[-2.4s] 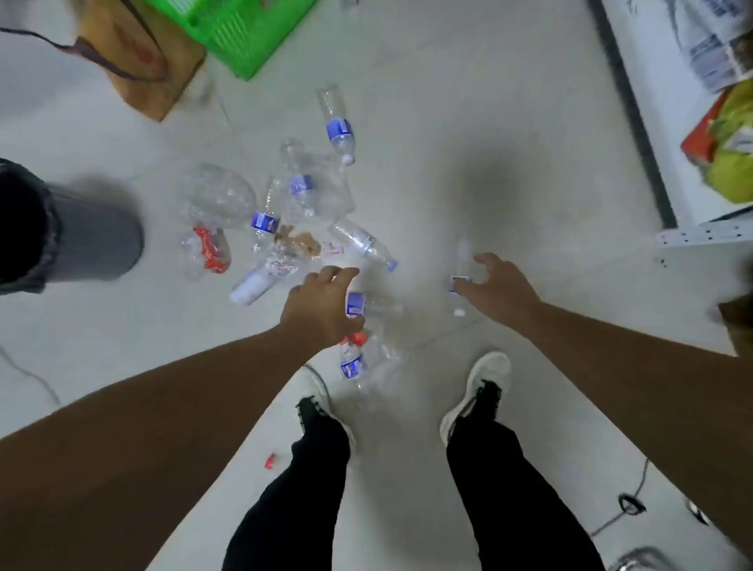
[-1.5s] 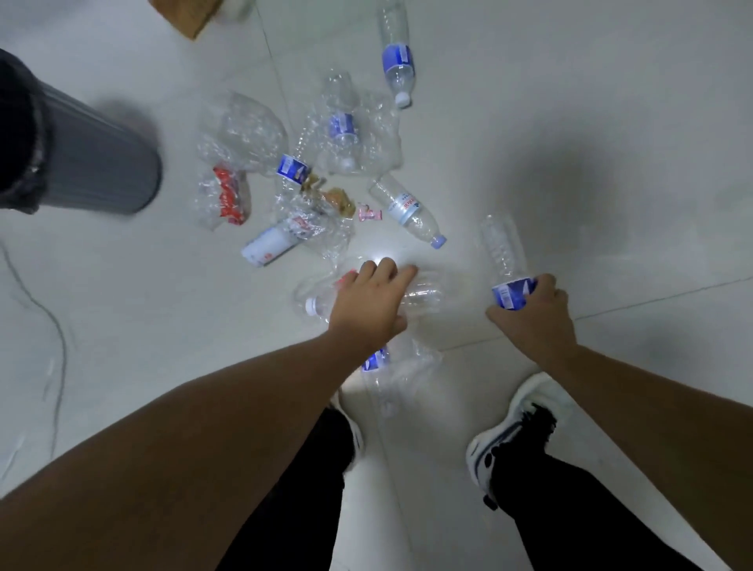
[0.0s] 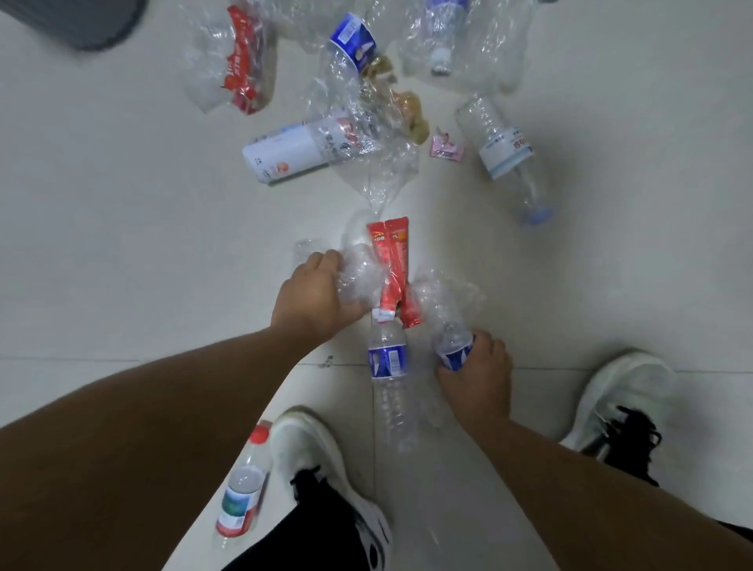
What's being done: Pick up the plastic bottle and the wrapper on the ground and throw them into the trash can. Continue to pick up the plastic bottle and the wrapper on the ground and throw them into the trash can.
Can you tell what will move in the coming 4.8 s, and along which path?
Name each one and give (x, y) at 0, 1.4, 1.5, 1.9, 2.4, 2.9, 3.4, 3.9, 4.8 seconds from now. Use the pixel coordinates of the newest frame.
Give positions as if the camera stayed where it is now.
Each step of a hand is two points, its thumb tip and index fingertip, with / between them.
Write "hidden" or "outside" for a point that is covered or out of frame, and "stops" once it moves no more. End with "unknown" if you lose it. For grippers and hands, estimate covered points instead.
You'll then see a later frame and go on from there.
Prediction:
clear bottle with blue label: (453, 341) hidden hidden hidden hidden hidden outside outside hidden
clear bottle with blue label: (335, 268) outside outside hidden hidden hidden outside hidden hidden
clear plastic wrapper: (362, 253) outside outside hidden hidden hidden outside outside hidden
thin clear plastic bag: (445, 301) outside hidden hidden hidden hidden outside hidden hidden
left hand: (376, 303)/(343, 272) outside outside unknown
right hand: (437, 375)/(468, 347) outside/(162, 494) unknown

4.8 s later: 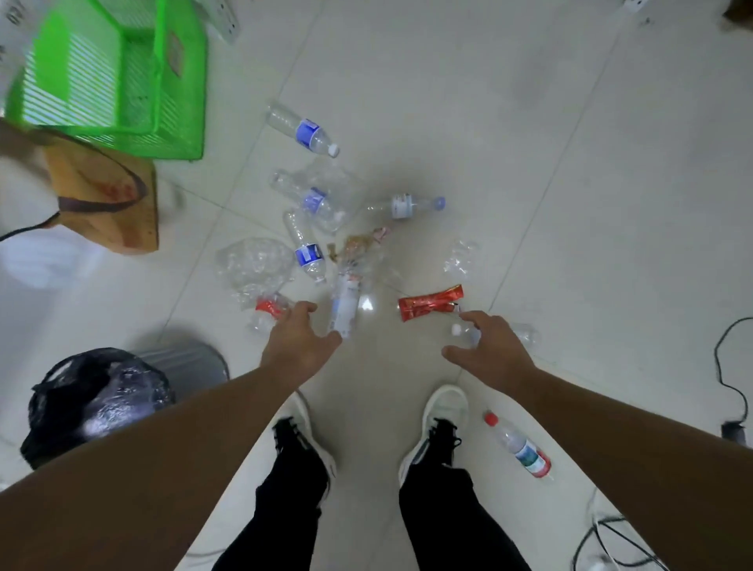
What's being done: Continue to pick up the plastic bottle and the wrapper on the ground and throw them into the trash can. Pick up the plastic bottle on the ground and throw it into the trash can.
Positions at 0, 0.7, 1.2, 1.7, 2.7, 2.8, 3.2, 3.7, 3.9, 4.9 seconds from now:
white bottle with crumpled plastic bag: (347, 294) (351, 294) (335, 341) (384, 332) (327, 332) (308, 344) (192, 446) (78, 497) (114, 453) (112, 418)
long red wrapper: (431, 304) (409, 306) (482, 350) (542, 354) (503, 259) (478, 245) (298, 300) (106, 388) (121, 405) (140, 397)
clear bottle with blue label: (494, 334) (494, 334) (494, 334) (494, 334) (494, 282) (469, 272) (296, 333) (115, 429) (130, 444) (128, 409)
left hand: (342, 332)/(317, 309) (364, 293)/(362, 268) (355, 335)/(358, 301) (414, 324)/(424, 289) (353, 317)/(351, 270) (329, 327)/(325, 274) (167, 426)/(141, 371) outside (52, 458)/(11, 426) (114, 456)/(100, 391)
right hand: (443, 350)/(461, 316) (420, 316)/(421, 300) (490, 371)/(500, 359) (561, 388)/(570, 361) (502, 311)/(525, 283) (480, 305)/(505, 275) (299, 378)/(315, 341) (30, 491)/(92, 442) (42, 473)/(107, 415) (212, 415)/(256, 335)

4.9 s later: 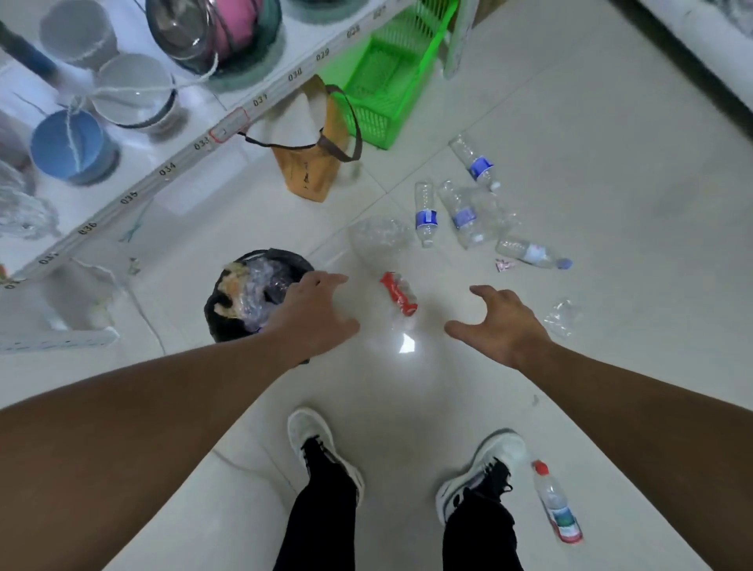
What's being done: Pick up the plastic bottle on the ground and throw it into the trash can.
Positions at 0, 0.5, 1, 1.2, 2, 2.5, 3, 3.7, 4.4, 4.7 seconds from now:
red and clear wrapper: (399, 293) (399, 293) (399, 293) (399, 293) (415, 250) (396, 218) (400, 234) (394, 202) (231, 359) (208, 344)
blue-capped bottle with white label: (533, 253) (533, 253) (533, 253) (533, 253) (544, 236) (486, 221) (479, 243) (497, 173) (350, 285) (299, 292)
large clear plastic bag: (485, 215) (485, 215) (485, 215) (485, 215) (485, 215) (485, 215) (486, 223) (480, 150) (347, 247) (293, 261)
left hand: (355, 322)/(346, 276) (464, 328)/(428, 283) (443, 290)/(411, 269) (434, 293)/(399, 278) (418, 277)/(411, 250) (399, 243)/(397, 217) (394, 256)/(397, 237) (404, 244)/(393, 214) (253, 388)/(232, 367) (239, 365)/(203, 348)
right hand: (444, 323)/(471, 287) (579, 344)/(593, 300) (535, 277)/(555, 252) (518, 266)/(531, 238) (543, 252)/(551, 231) (477, 231)/(487, 216) (478, 254)/(488, 237) (502, 193)/(510, 167) (362, 316)/(362, 273) (294, 326)/(307, 279)

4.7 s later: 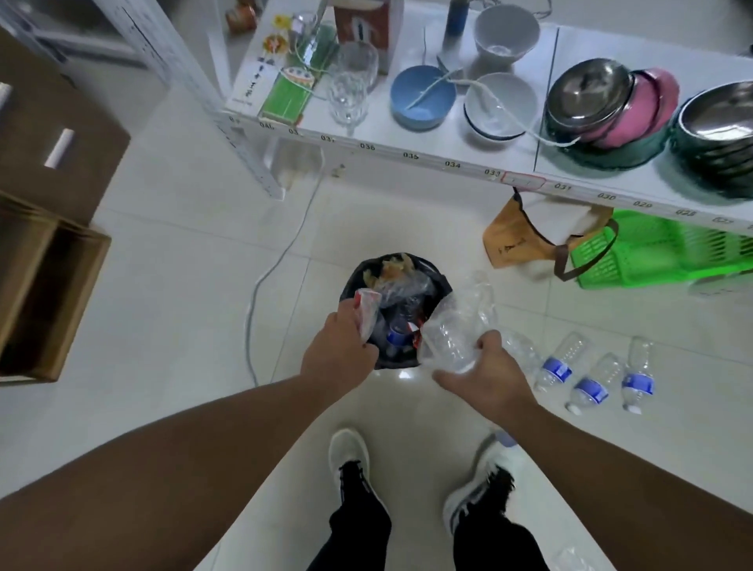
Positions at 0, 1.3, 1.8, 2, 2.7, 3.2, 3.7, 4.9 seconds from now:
red and clear wrapper: (367, 312) (387, 316) stops
blue-capped bottle with white label: (459, 353) (396, 328) stops
large clear plastic bag: (465, 316) (426, 300) stops
crumpled clear plastic bag: (514, 353) (514, 353) (514, 353) (514, 353) (514, 353) (533, 350) (606, 380) (623, 316)
clear bottle with blue label: (594, 385) (594, 385) (594, 385) (594, 385) (594, 385) (623, 407) (678, 462) (709, 400)
clear bottle with blue label: (560, 363) (560, 363) (560, 363) (560, 363) (560, 363) (560, 363) (560, 363) (586, 340)
left hand: (369, 349)/(358, 308) (455, 347)/(449, 303) (569, 403)/(556, 355) (609, 429)/(562, 369) (538, 384)/(538, 336) (525, 352)/(531, 342) (604, 383)/(601, 364) (605, 366)/(587, 342)
right hand: (433, 374)/(473, 350) (539, 412)/(553, 397) (649, 494)/(661, 481) (683, 506)/(691, 494) (597, 393)/(614, 397) (603, 421)/(625, 426) (657, 473)/(675, 483) (689, 435)/(704, 432)

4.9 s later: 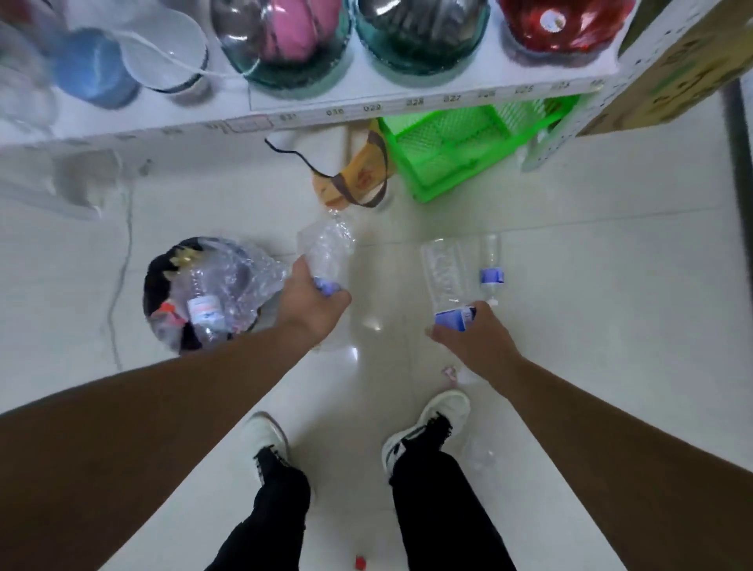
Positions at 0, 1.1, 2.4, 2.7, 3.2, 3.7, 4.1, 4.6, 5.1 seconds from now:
crumpled clear plastic bag: (326, 241) (172, 296) (173, 385) hidden hidden hidden hidden hidden hidden
clear bottle with blue label: (448, 288) (233, 290) hidden hidden hidden hidden hidden hidden hidden
clear bottle with blue label: (326, 273) (191, 314) hidden hidden hidden hidden hidden hidden hidden
clear bottle with blue label: (491, 268) (491, 268) (491, 268) (491, 268) (491, 268) (491, 268) (481, 287) (534, 352) (488, 333)
small clear wrapper: (479, 454) (479, 454) (479, 454) (479, 454) (479, 454) (479, 454) (472, 434) hidden hidden
left hand: (340, 293)/(320, 276) (196, 316)/(170, 311) (372, 411)/(417, 361) (432, 468)/(481, 430) (488, 386)/(531, 353) (486, 295)/(525, 290) (469, 293)/(495, 289) (516, 355)/(547, 352) (474, 339)/(500, 333)
right hand: (428, 329)/(458, 318) (224, 300)/(254, 294) (413, 524)/(455, 530) outside (488, 537)/(507, 555) (482, 422)/(506, 444) (480, 433)/(484, 432) (480, 411)/(497, 421) (463, 381)/(471, 385)

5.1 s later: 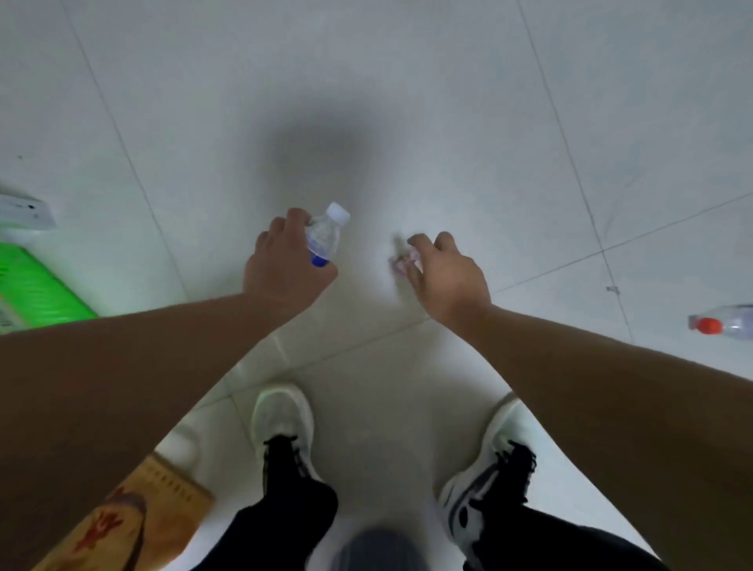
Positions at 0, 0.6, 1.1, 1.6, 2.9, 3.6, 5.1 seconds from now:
clear bottle with blue label: (318, 243) (421, 279) outside outside outside outside outside
small pink candy wrapper: (406, 261) (540, 312) hidden hidden hidden hidden hidden
red-capped bottle with red and green label: (730, 323) (730, 323) (730, 323) (730, 323) outside outside outside
left hand: (333, 267)/(310, 224) (430, 313)/(420, 263) outside outside outside outside outside
right hand: (411, 261)/(414, 243) (570, 318)/(577, 337) outside outside outside unknown

